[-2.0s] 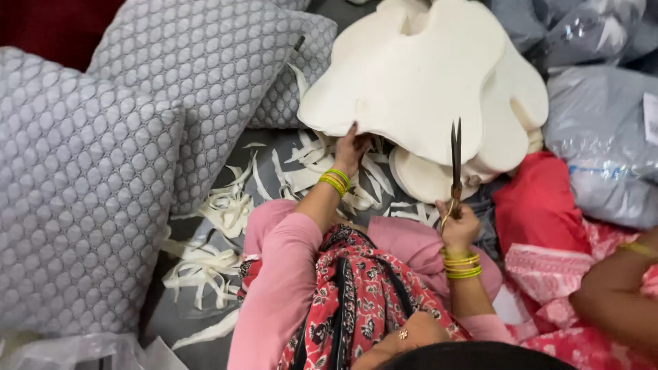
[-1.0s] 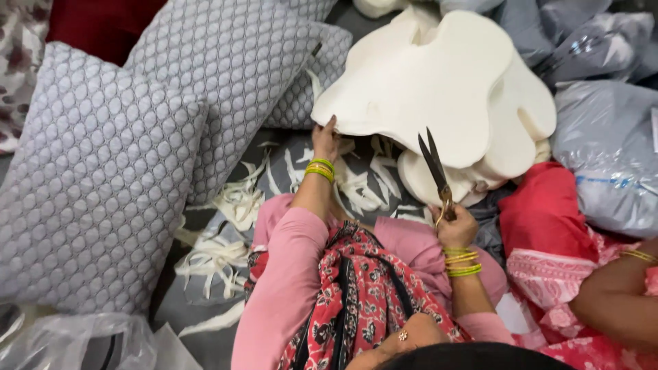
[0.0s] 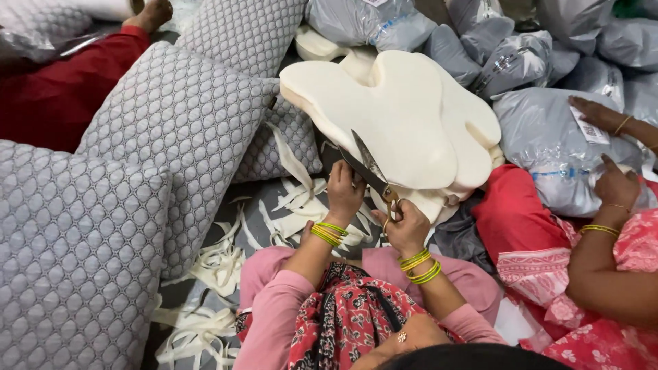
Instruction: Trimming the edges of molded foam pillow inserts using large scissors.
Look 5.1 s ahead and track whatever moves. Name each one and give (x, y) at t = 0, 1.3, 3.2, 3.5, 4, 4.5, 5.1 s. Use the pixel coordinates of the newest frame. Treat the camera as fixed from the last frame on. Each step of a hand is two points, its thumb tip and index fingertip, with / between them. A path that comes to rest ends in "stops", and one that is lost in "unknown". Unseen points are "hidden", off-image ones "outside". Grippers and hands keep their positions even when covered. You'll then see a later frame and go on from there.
large brass-handled scissors: (383, 188) (423, 195) (379, 255) (377, 271) hidden hidden hidden
trimmed white foam pillow insert: (375, 116) (376, 125) outside stops
white foam pillow insert with ragged rim: (471, 132) (471, 132) (471, 132) (459, 113) (454, 94) (456, 83) (378, 155)
stack of white foam inserts: (427, 199) (427, 199) (427, 199) (427, 199) (427, 199) (463, 120) (384, 214)
left hand: (360, 179)/(350, 160) (354, 166)/(319, 150) (412, 145)/(419, 132) (423, 164)/(406, 161) (445, 136)/(421, 139) (426, 95)/(408, 96) (310, 194)/(307, 188)
right hand: (373, 212)/(395, 213) (408, 224)/(411, 232) (375, 278)/(381, 280) (394, 253)/(395, 256) (634, 117)/(610, 118) (628, 142)/(599, 132) (379, 292)/(376, 293)

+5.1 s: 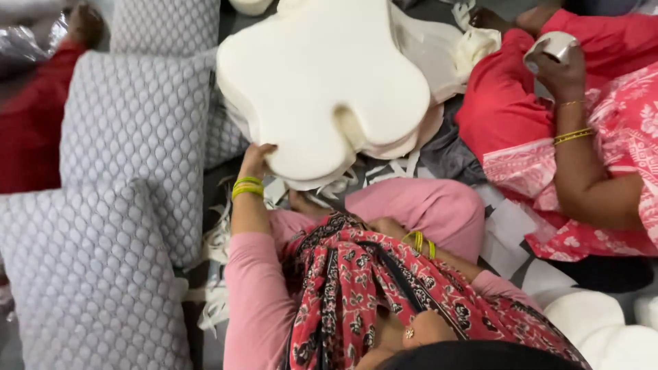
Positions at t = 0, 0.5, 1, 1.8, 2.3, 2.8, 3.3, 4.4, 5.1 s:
large brass-handled scissors: hidden hidden (362, 248) (362, 248) (362, 248) (329, 215) (338, 216) (355, 182) (343, 163)
white foam pillow insert with ragged rim: (321, 82) (311, 88) (289, 101) (456, 58) (301, 72) (267, 81) (270, 75) (261, 84) (261, 87)
stack of white foam inserts: (334, 154) (326, 168) (358, 137) stops
left hand: (274, 145)/(271, 138) (283, 143)/(274, 131) (263, 149)/(279, 140) (292, 155)/(287, 152) (307, 166)/(302, 151) (292, 153)/(292, 152) (293, 146)/(292, 140) (338, 140)/(341, 146) (338, 141)/(341, 145)
right hand: (367, 224)/(366, 223) (357, 214)/(361, 203) (309, 148)/(313, 110) outside (424, 76)/(443, 57) (359, 227)/(356, 223) (364, 223)/(374, 223) (385, 199)/(386, 211) (371, 180)/(372, 192)

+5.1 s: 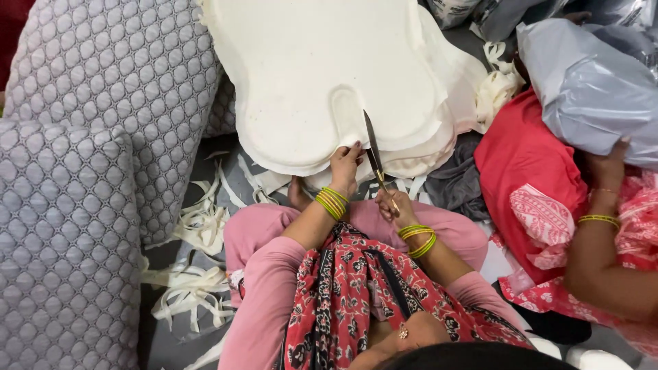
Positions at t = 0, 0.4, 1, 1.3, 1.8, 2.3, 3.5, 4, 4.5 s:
large brass-handled scissors: (377, 166) (375, 168) (374, 159) (372, 158) (372, 152) (371, 151) (353, 187) (347, 183) (355, 179)
left hand: (359, 143)/(360, 147) (357, 145)/(359, 149) (358, 145)/(359, 150) (358, 145)/(359, 151) (355, 147)/(353, 153) (355, 148)/(352, 153) (272, 123)/(254, 125) (266, 121)/(265, 119) (268, 119)/(273, 111)
right hand: (383, 189)/(380, 200) (370, 193)/(373, 203) (371, 179)/(374, 193) (366, 179)/(372, 192) (369, 172)/(374, 185) (367, 172)/(374, 185) (352, 212)/(347, 218) (339, 210)/(344, 221) (344, 204)/(344, 212)

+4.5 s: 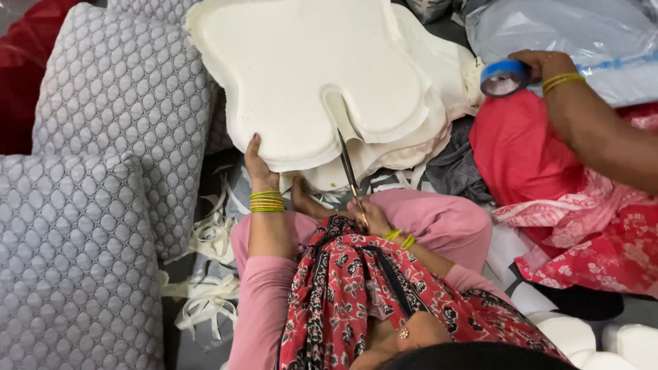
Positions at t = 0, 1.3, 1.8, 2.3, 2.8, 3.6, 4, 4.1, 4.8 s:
large brass-handled scissors: (352, 180) (338, 147) (336, 146) (387, 157) (413, 153) (388, 155) (369, 156) (372, 155) (407, 143)
white foam pillow insert with ragged rim: (306, 74) (305, 60) (301, 62) (309, 66) (303, 85) (305, 77) (301, 69) (304, 65) (309, 63)
left hand: (257, 136)/(262, 127) (254, 134)/(255, 126) (251, 134)/(253, 127) (290, 139)/(271, 130) (340, 123)/(324, 126) (337, 103)/(315, 120) (308, 85)/(308, 97) (314, 81)/(308, 92) (336, 72)/(325, 66)
right hand: (350, 205)/(351, 213) (333, 175)/(340, 187) (333, 173)/(348, 180) (380, 190)/(385, 193) (403, 182)/(404, 190) (381, 183)/(385, 194) (368, 187)/(376, 194) (371, 187)/(380, 194) (397, 182)/(401, 184)

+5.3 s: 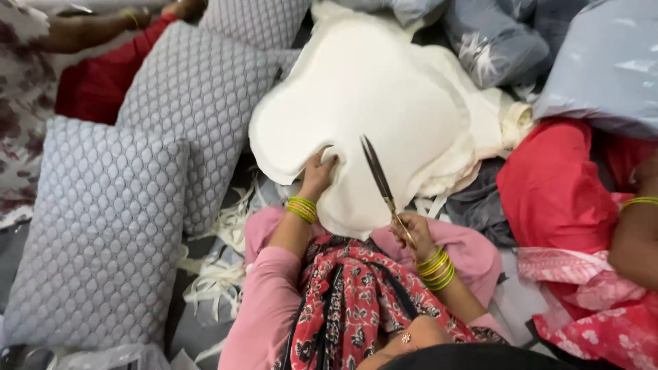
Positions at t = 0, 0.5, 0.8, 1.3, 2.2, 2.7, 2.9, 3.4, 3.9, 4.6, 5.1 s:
large brass-handled scissors: (387, 193) (378, 211) (370, 206) (367, 204) (372, 194) (374, 193) (367, 194) (402, 177) (414, 178) (441, 212) (439, 205)
white foam pillow insert with ragged rim: (355, 123) (355, 135) (354, 135) (353, 138) (354, 136) (357, 138) (351, 140) (342, 134) (340, 140) (347, 123) (361, 123)
left hand: (337, 157)/(337, 147) (337, 164)/(339, 158) (338, 165)/(340, 160) (338, 168)/(339, 161) (340, 168)/(342, 163) (340, 169)/(342, 161) (338, 170)/(337, 162) (271, 188)/(261, 179) (315, 177)/(332, 187) (376, 188)/(359, 168) (381, 188)/(365, 171)
right hand: (393, 224)/(394, 230) (392, 229)/(390, 247) (386, 222)/(380, 241) (372, 221)/(377, 234) (378, 215)/(391, 225) (377, 209)/(389, 220) (372, 213)/(387, 221) (399, 203)/(404, 208) (407, 209)/(411, 212) (442, 244)/(468, 226) (439, 231)/(465, 214)

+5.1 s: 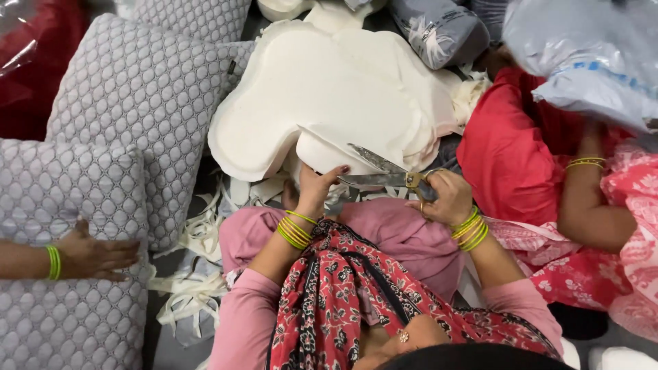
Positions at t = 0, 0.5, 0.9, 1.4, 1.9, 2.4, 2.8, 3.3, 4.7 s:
large brass-handled scissors: (403, 178) (399, 177) (391, 177) (391, 181) (387, 181) (390, 180) (390, 174) (401, 163) (434, 143)
white foam pillow insert with ragged rim: (314, 101) (309, 104) (298, 101) (295, 99) (289, 99) (297, 95) (299, 94) (301, 97) (311, 111)
left hand: (343, 168)/(326, 152) (342, 169)/(323, 152) (352, 171)/(326, 151) (361, 179)/(324, 156) (366, 188)/(323, 158) (372, 192)/(324, 155) (373, 193)/(325, 157) (367, 186)/(327, 158) (328, 207)/(308, 157)
right hand: (406, 204)/(429, 184) (407, 201)/(429, 191) (398, 208)/(426, 199) (396, 206)/(420, 202) (391, 210)/(413, 204) (396, 209)/(416, 206) (402, 201)/(420, 198) (401, 193)/(418, 193) (422, 169)/(425, 172)

